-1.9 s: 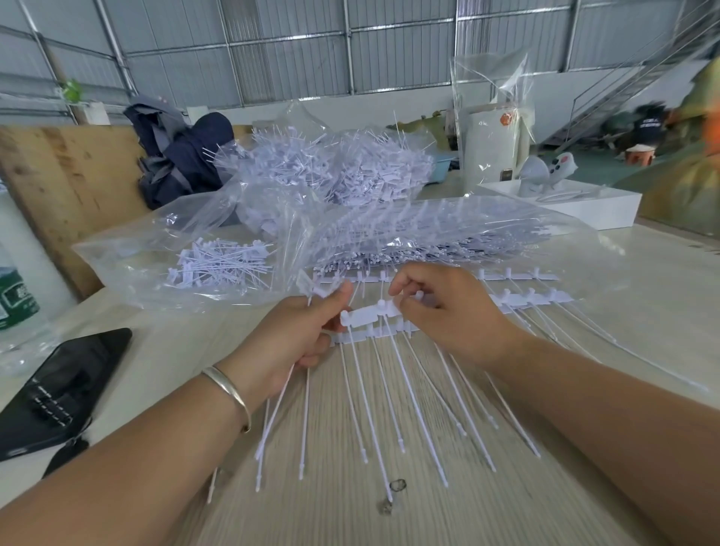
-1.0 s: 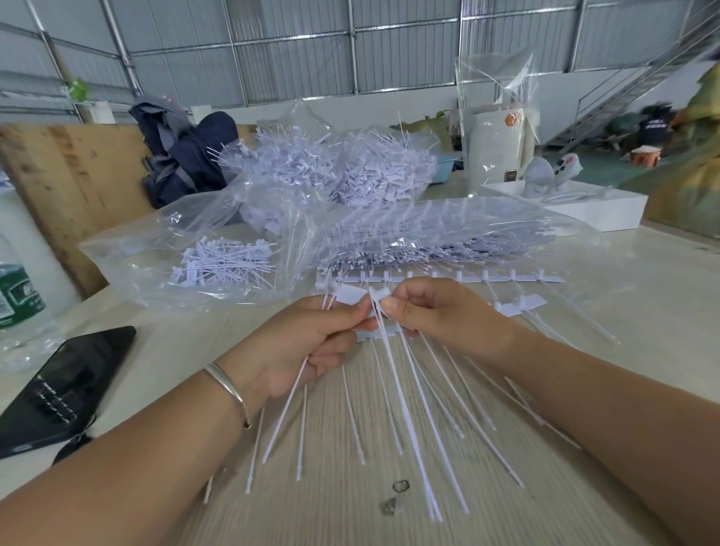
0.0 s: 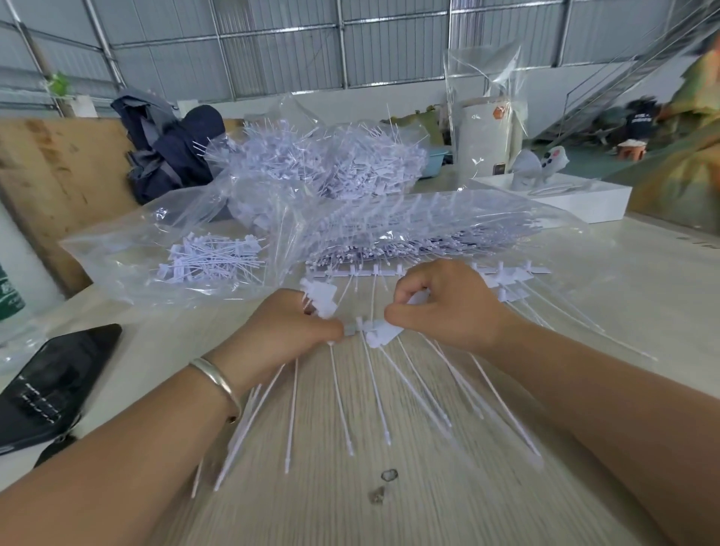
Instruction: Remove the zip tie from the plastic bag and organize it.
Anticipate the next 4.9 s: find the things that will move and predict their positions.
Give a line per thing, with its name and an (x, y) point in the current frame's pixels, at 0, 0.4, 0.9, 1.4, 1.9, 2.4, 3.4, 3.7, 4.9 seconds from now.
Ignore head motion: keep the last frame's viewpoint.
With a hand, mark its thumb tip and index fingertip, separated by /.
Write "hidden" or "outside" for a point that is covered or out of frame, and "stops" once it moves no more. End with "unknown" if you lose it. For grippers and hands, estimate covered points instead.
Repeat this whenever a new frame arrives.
white zip tie strip: (388, 330) (390, 299) (384, 307) (380, 305) (365, 293) (382, 299) (383, 302) (384, 304) (364, 283)
bunch of loose white zip ties: (317, 299) (303, 284) (310, 281) (320, 288) (320, 285) (312, 282) (293, 284) (314, 286) (322, 284)
left hand: (341, 332)/(330, 329) (341, 287)/(328, 309) (357, 287)/(348, 305) (364, 318)/(344, 328) (351, 311)/(354, 310) (354, 308)/(341, 315) (336, 272)/(330, 299) (361, 296)/(347, 310) (354, 305)/(337, 311)
right hand: (383, 309)/(397, 317) (392, 287)/(411, 298) (385, 292)/(399, 297) (383, 285)/(403, 290) (365, 288)/(408, 307) (390, 278)/(430, 291) (375, 288)/(408, 300) (374, 290)/(407, 295) (361, 292)/(379, 313)

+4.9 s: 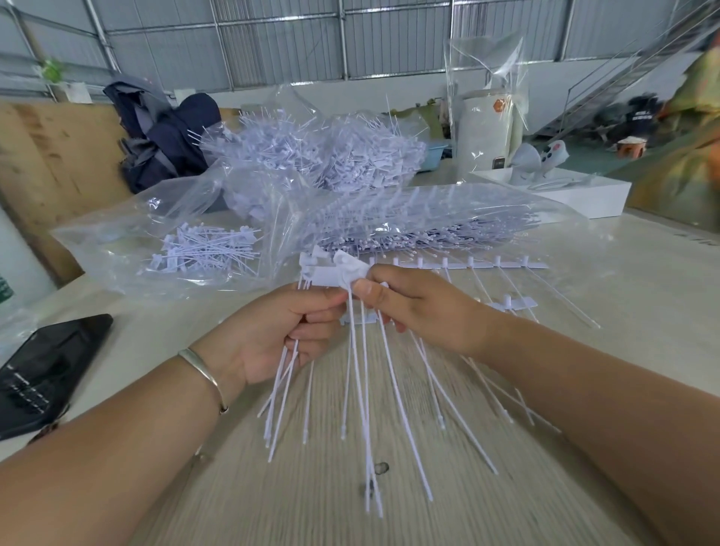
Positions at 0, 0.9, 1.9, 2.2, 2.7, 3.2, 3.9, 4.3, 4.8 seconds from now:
white zip tie strip: (358, 275) (369, 311) (381, 309) (381, 300) (381, 294) (359, 272) (374, 291) (379, 336) (389, 335)
bunch of loose white zip ties: (315, 275) (316, 279) (309, 278) (320, 279) (322, 280) (323, 270) (316, 267) (344, 296) (337, 293)
left hand: (347, 297)/(330, 302) (345, 302)/(353, 291) (333, 278)/(324, 313) (334, 286)/(346, 309) (346, 293)/(322, 317) (348, 286)/(351, 291) (343, 296)/(324, 308) (364, 330)/(358, 341) (325, 304)/(318, 305)
right hand: (354, 283)/(374, 306) (363, 291)/(382, 299) (367, 311)/(372, 297) (364, 303)/(370, 285) (373, 287)/(379, 276) (359, 273)/(368, 284) (382, 273)/(384, 280) (373, 309)/(384, 320) (384, 306)/(399, 321)

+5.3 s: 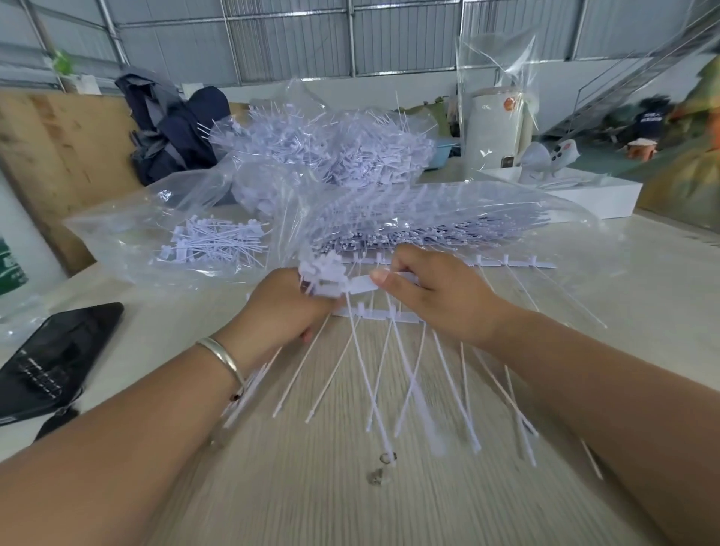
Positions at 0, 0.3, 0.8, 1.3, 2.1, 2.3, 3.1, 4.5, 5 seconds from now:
white zip tie strip: (366, 284) (372, 289) (381, 268) (375, 254) (379, 275) (380, 286) (386, 286) (380, 298) (416, 302)
bunch of loose white zip ties: (322, 274) (328, 267) (309, 252) (334, 256) (309, 265) (309, 268) (314, 269) (328, 269) (332, 271)
left hand: (340, 301)/(326, 312) (337, 241)/(337, 292) (357, 267)/(338, 281) (372, 265)/(382, 282) (351, 272)/(345, 287) (349, 267)/(341, 295) (368, 291)/(353, 298) (366, 302)/(364, 295) (368, 296)/(354, 299)
right hand: (372, 272)/(404, 285) (396, 272)/(406, 283) (389, 258)/(420, 271) (379, 255)/(392, 284) (383, 278)/(399, 276) (394, 281)/(397, 282) (396, 273)/(396, 269) (393, 284)/(382, 288) (418, 280)/(408, 292)

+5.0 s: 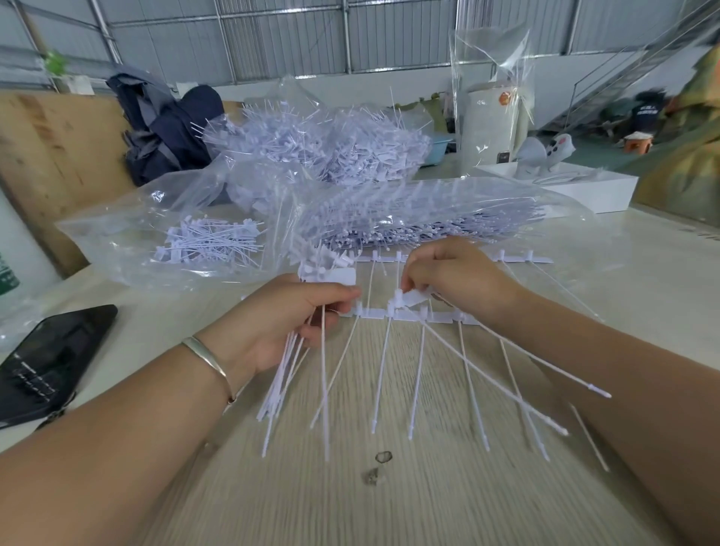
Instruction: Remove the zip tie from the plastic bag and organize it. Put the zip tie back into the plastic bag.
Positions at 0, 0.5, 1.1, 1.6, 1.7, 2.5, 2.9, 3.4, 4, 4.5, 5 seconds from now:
white zip tie strip: (412, 299) (387, 306) (367, 286) (370, 277) (364, 281) (373, 283) (364, 283) (370, 306) (395, 252) (380, 262) hidden
bunch of loose white zip ties: (326, 269) (322, 267) (322, 268) (328, 265) (328, 266) (334, 263) (331, 257) (339, 256) (322, 267) (323, 260) (235, 210)
left hand: (363, 294)/(349, 297) (366, 274)/(359, 297) (359, 286)/(349, 290) (360, 287)/(354, 296) (359, 290)/(358, 295) (369, 296)/(363, 300) (363, 280)/(355, 286) (368, 300)/(352, 312) (362, 308)/(343, 303) (364, 262)/(373, 283) (285, 211)/(279, 230)
right hand: (413, 277)/(403, 290) (388, 285)/(382, 287) (375, 271)/(391, 276) (381, 267)/(379, 286) (368, 272)/(364, 285) (377, 263)/(362, 274) (376, 263)/(370, 275) (383, 278)/(408, 303) (388, 242)/(399, 265) (359, 259)/(378, 262) (366, 255)/(376, 260)

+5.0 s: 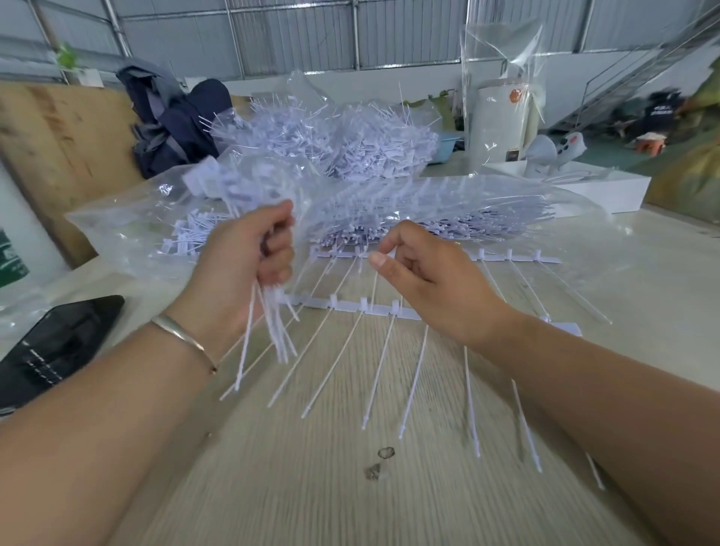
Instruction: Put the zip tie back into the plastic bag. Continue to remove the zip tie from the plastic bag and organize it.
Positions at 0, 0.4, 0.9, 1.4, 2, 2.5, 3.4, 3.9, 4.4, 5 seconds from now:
bunch of loose white zip ties: (242, 203) (230, 233) (231, 222) hidden hidden hidden hidden hidden hidden hidden
white zip tie strip: (409, 313) (409, 313) (409, 313) (395, 309) (397, 337) (395, 309) (463, 187) (430, 246) (396, 289) (439, 263)
left hand: (292, 205)/(285, 223) (227, 262)/(212, 258) (248, 205)/(247, 202) (272, 215)/(274, 215) (370, 260)/(372, 272) (357, 296)/(366, 308) (351, 285)/(363, 300) (339, 262)/(339, 275) (327, 248)/(323, 253) (324, 270)/(334, 272)
right hand: (372, 251)/(382, 256) (368, 260)/(372, 264) (361, 262)/(366, 272) (375, 310)/(374, 292) (401, 344)/(399, 335) (399, 311)/(373, 306) (457, 190)/(454, 190) (451, 215)/(432, 226) (378, 272)/(380, 290) (421, 254)/(395, 256)

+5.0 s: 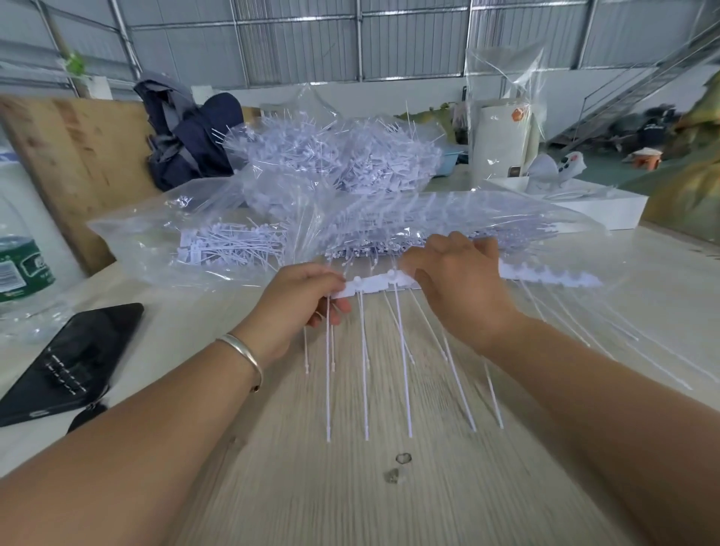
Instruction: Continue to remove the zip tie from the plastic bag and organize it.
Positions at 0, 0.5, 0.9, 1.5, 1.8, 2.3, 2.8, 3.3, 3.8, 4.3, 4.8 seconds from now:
white zip tie strip: (450, 278) (450, 289) (448, 287) (461, 294) (462, 304) (486, 292) (487, 291) (489, 291) (492, 292) (473, 287) (477, 290)
single white zip tie: hidden hidden hidden hidden hidden (309, 329) (306, 336) (305, 337) (309, 342) (304, 338) (317, 344)
left hand: (339, 282)/(349, 285) (354, 269)/(356, 279) (359, 268)/(366, 273) (365, 283)/(373, 287) (379, 294)/(389, 287) (360, 290)/(361, 285) (363, 300)/(368, 284) (360, 300)/(325, 282) (375, 283)/(361, 298) (355, 290)/(352, 292) (375, 299)/(382, 303)
right hand: (431, 268)/(407, 270) (422, 267)/(430, 289) (416, 260)/(420, 290) (390, 266)/(436, 291) (384, 285)/(403, 306) (396, 266)/(437, 286) (394, 278)/(409, 287) (390, 286)/(407, 290) (388, 295)/(403, 290) (400, 274)/(434, 289) (389, 283)/(421, 298)

